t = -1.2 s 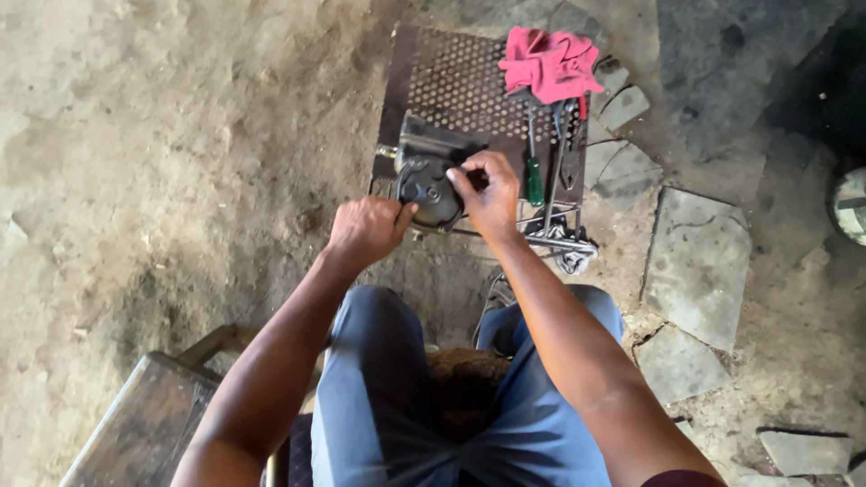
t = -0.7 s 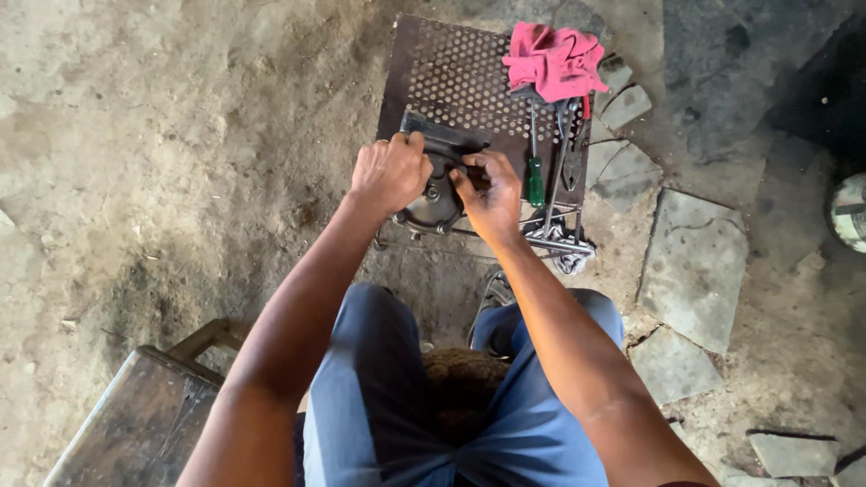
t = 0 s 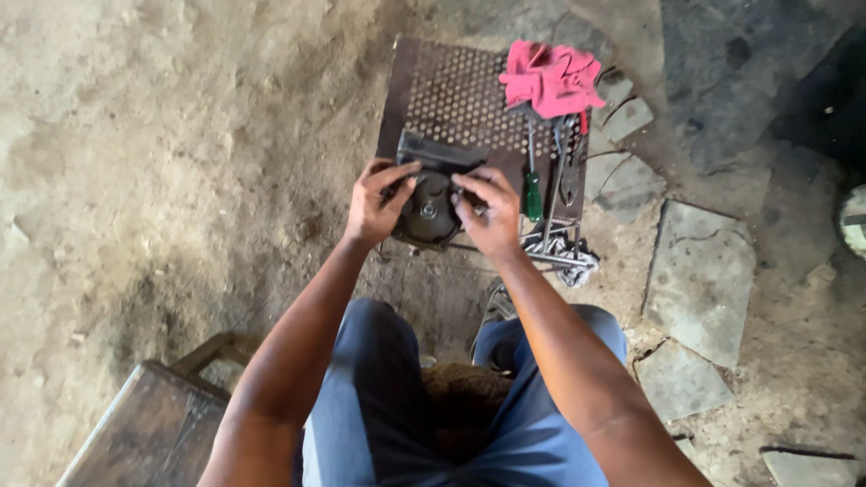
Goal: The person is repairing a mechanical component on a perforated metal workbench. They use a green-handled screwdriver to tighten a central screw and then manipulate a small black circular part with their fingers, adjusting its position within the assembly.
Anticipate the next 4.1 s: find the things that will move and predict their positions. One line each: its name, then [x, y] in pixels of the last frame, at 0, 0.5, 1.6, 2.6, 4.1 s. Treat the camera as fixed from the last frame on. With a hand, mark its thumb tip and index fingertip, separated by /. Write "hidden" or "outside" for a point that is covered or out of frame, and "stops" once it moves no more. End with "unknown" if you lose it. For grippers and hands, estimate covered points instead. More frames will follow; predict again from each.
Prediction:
left hand: [412, 181]/[416, 167] [421, 182]/[406, 183] [420, 181]/[406, 180] [418, 182]/[406, 175] [416, 183]/[418, 173]
right hand: [458, 197]/[457, 179] [450, 194]/[463, 188] [453, 194]/[459, 186] [454, 197]/[457, 180] [539, 174]/[549, 166]

